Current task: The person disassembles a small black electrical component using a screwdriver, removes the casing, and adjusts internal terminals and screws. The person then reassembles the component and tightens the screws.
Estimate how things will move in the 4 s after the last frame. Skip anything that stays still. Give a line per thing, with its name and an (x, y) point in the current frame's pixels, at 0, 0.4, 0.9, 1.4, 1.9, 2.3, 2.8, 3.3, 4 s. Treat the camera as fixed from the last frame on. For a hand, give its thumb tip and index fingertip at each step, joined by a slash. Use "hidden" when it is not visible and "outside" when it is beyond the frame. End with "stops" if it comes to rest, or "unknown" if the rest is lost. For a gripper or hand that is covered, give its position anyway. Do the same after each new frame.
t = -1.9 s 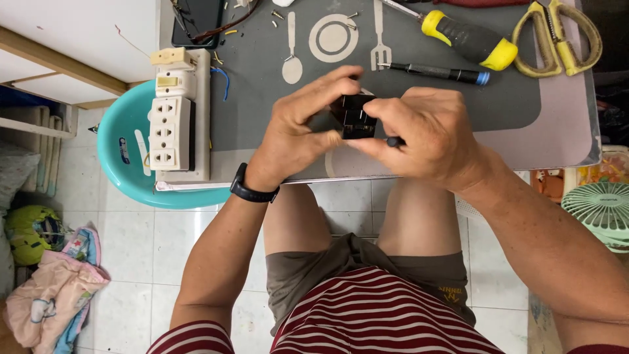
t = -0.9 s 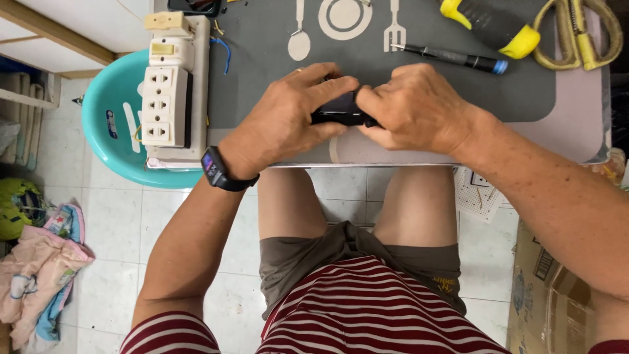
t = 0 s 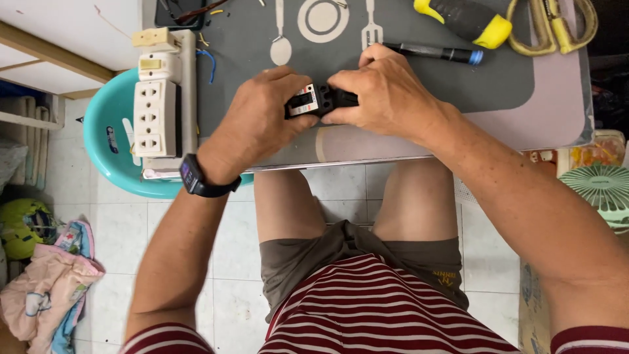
black circuit breaker with white label: (309, 100) (307, 98) (306, 110) (307, 109) (307, 105) (305, 88) (334, 86) (349, 92) (349, 84)
small black precision screwdriver: (348, 98) (345, 99) (387, 82) (388, 79) (391, 92) (383, 67) (391, 67) (378, 65) (371, 30)
left hand: (309, 121)/(305, 99) (309, 118)/(317, 86) (304, 118)/(319, 93) (303, 119)/(324, 92) (305, 114)/(320, 88) (294, 82)/(299, 36) (342, 110)/(325, 50) (361, 102)/(344, 64) (364, 101)/(333, 55)
right hand: (326, 119)/(337, 92) (326, 121)/(349, 96) (351, 81)/(349, 67) (397, 45)/(381, 62) (385, 64)/(384, 70) (386, 74)/(386, 67) (399, 85)/(381, 56) (381, 83)/(372, 69) (377, 43)/(357, 42)

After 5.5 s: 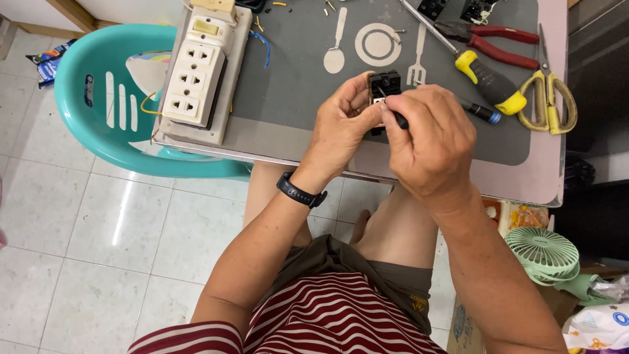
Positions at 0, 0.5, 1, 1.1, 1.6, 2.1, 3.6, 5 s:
black circuit breaker with white label: (382, 102) (385, 104) (388, 106) (386, 105) (386, 106) (387, 110) (390, 129) (390, 113)
small black precision screwdriver: (395, 112) (406, 101) (418, 87) (416, 95) (410, 102) (425, 96) (436, 111) (434, 120)
left hand: (389, 105)/(378, 70) (392, 104)/(383, 72) (387, 107)/(388, 76) (387, 105)/(389, 76) (390, 107)/(391, 78) (392, 112)/(391, 80) (404, 139)/(409, 100) (388, 131)/(388, 92)
right hand: (383, 107)/(389, 101) (401, 95)/(399, 93) (413, 79)/(412, 81) (411, 87)/(411, 87) (405, 95)/(406, 94) (418, 87)/(415, 90) (403, 105)/(416, 123) (431, 88)/(397, 100)

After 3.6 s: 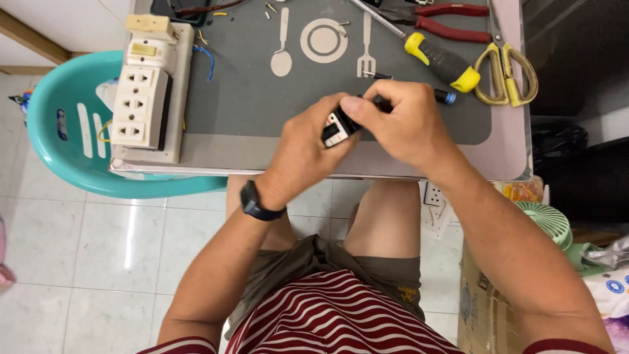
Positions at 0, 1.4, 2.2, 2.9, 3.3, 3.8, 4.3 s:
black circuit breaker with white label: (340, 126) (338, 110) (320, 115) (323, 116) (319, 116) stops
small black precision screwdriver: (381, 102) (380, 111) (378, 140) (349, 149) (357, 129) (360, 123) (358, 124)
left hand: (357, 134)/(353, 95) (340, 128)/(331, 90) (328, 131)/(313, 99) (327, 133)/(312, 98) (328, 130)/(313, 97) (328, 127)/(314, 94) (325, 120)/(312, 100)
right hand: (345, 100)/(365, 116) (369, 80)/(342, 96) (364, 134)/(358, 132) (333, 142)/(335, 131) (340, 122)/(337, 117) (346, 115)/(339, 114) (343, 116)/(339, 116)

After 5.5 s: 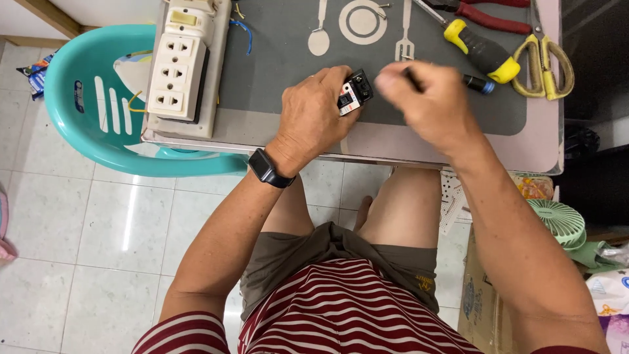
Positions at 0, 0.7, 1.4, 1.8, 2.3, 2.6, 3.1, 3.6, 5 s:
black circuit breaker with white label: (352, 93) (349, 95) (367, 109) (368, 112) (365, 102) (347, 85) (352, 73) (342, 74) (372, 111)
small black precision screwdriver: (412, 80) (396, 90) (409, 107) (401, 119) (387, 125) (381, 75) (382, 84) (382, 92) (420, 130)
left hand: (354, 101)/(346, 84) (362, 120)/(360, 68) (367, 138)/(374, 87) (371, 143)/(378, 90) (387, 138)/(377, 59) (362, 102)/(341, 85) (346, 104)/(364, 60) (342, 82)/(357, 47) (379, 150)/(395, 84)
right hand: (383, 79)/(379, 78) (370, 89)/(372, 84) (370, 127)/(381, 85) (364, 126)/(379, 96) (359, 113)/(376, 92) (346, 76)/(385, 98) (357, 63)/(376, 87) (368, 55)/(370, 93) (385, 113)/(429, 125)

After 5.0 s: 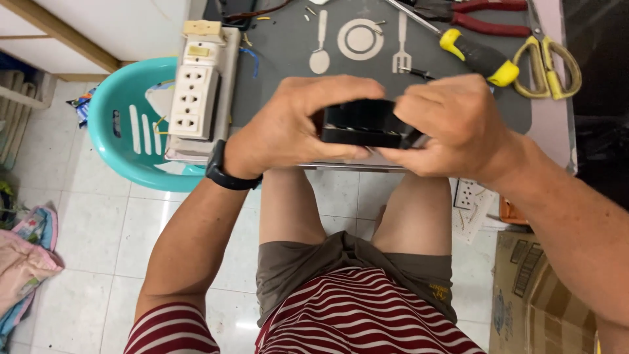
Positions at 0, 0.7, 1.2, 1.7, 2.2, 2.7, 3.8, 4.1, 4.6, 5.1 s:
black circuit breaker with white label: (364, 123) (360, 128) (364, 121) (364, 130) (381, 131) (359, 117) (365, 133) (360, 115) (361, 114) (350, 112)
small black precision screwdriver: (413, 138) (410, 144) (420, 132) (409, 129) (406, 133) (403, 138) (403, 153) (415, 147) (393, 141) (388, 132)
left hand: (370, 158)/(380, 97) (373, 151)/(371, 105) (385, 141)/(376, 99) (392, 136)/(381, 99) (396, 136)/(394, 91) (361, 145)/(363, 88) (369, 157)/(381, 113) (365, 141)/(357, 92) (354, 121)/(364, 91) (360, 125)/(363, 83)
right hand: (379, 124)/(421, 133) (376, 129)/(406, 129) (368, 145)/(413, 130) (368, 141)/(391, 129) (377, 134)/(382, 119) (359, 142)/(394, 120) (370, 141)/(407, 136) (366, 146)/(383, 120) (363, 127)/(371, 121) (353, 129)/(368, 136)

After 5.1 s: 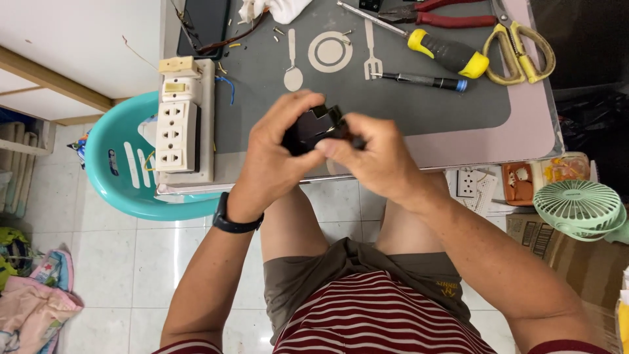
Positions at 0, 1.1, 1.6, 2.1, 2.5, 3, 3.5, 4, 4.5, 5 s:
black circuit breaker with white label: (316, 130) (298, 135) (299, 135) (289, 125) (283, 127) (294, 124) (292, 124) (292, 127) (292, 128) (302, 127)
small black precision screwdriver: (358, 143) (343, 170) (322, 187) (341, 192) (359, 197) (384, 203) (344, 136) (345, 135) (336, 134) (337, 132)
left hand: (328, 141)/(322, 102) (309, 155)/(296, 117) (311, 143)/(298, 118) (312, 141)/(283, 106) (306, 143)/(279, 108) (314, 133)/(290, 104) (308, 133)/(288, 105) (308, 135)/(288, 107) (312, 141)/(289, 109) (318, 141)/(299, 110)
right hand: (323, 145)/(340, 149) (322, 163)/(324, 160) (309, 173)/(307, 175) (325, 314)/(321, 301) (402, 309)/(369, 292) (350, 209)/(351, 195) (320, 131)/(321, 134) (319, 127)/(320, 131) (313, 118)/(318, 132) (318, 118)/(324, 135)

